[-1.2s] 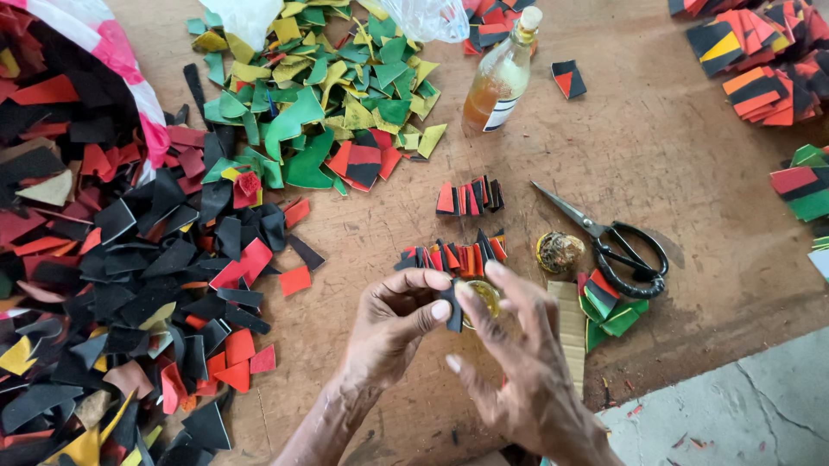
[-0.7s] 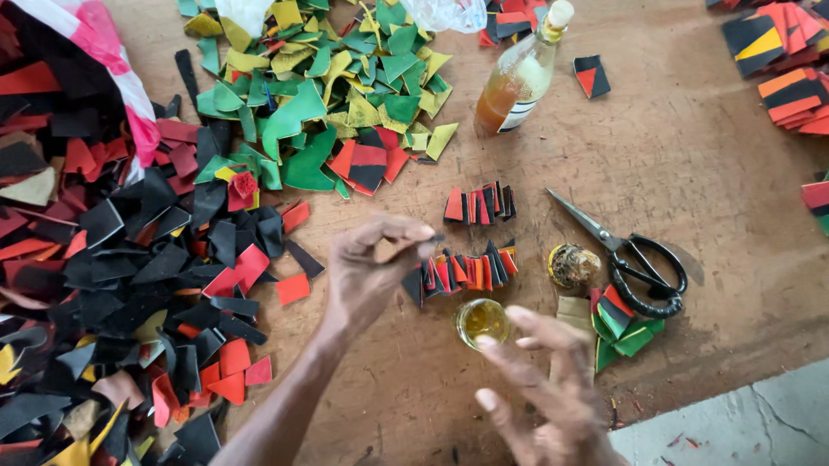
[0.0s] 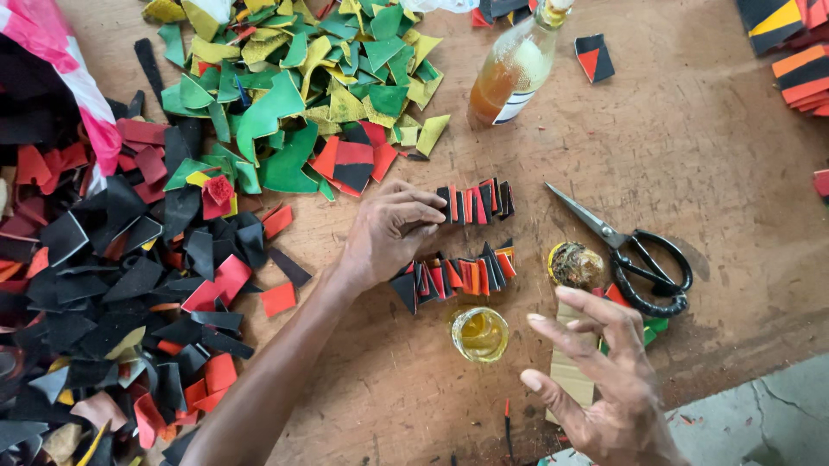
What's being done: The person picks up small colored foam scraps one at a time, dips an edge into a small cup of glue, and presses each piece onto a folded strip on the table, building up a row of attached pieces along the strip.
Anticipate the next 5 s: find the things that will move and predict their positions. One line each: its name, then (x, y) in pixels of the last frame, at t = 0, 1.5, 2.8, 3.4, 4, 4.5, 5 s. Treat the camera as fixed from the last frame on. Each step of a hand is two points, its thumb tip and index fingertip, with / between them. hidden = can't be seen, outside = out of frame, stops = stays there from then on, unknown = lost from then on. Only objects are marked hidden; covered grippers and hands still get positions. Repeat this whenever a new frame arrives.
small black foam scrap: (404, 290) (400, 281) (456, 342) (454, 333) (422, 204) (436, 203) (431, 202)
left hand: (433, 231)/(441, 219) (391, 290)/(390, 278) (434, 314)/(439, 294) (436, 314)/(438, 293) (410, 219)/(416, 209) (417, 222)/(433, 212) (392, 302)/(377, 267)
right hand: (526, 377)/(535, 320) (568, 430)/(610, 374) (462, 410)/(468, 343) (454, 388)/(464, 326) (519, 387)/(529, 334) (537, 374)/(549, 323) (498, 392)/(491, 332)

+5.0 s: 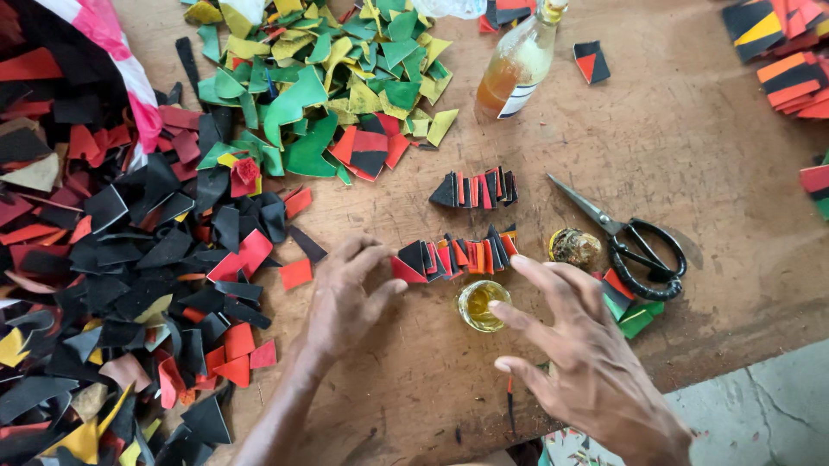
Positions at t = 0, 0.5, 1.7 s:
small red foam scrap: (407, 271) (407, 271) (429, 294)
left hand: (402, 287)/(389, 253) (407, 288)/(394, 251) (424, 302)/(420, 276)
right hand: (502, 367)/(496, 310) (489, 348)/(481, 296) (558, 384)/(595, 333)

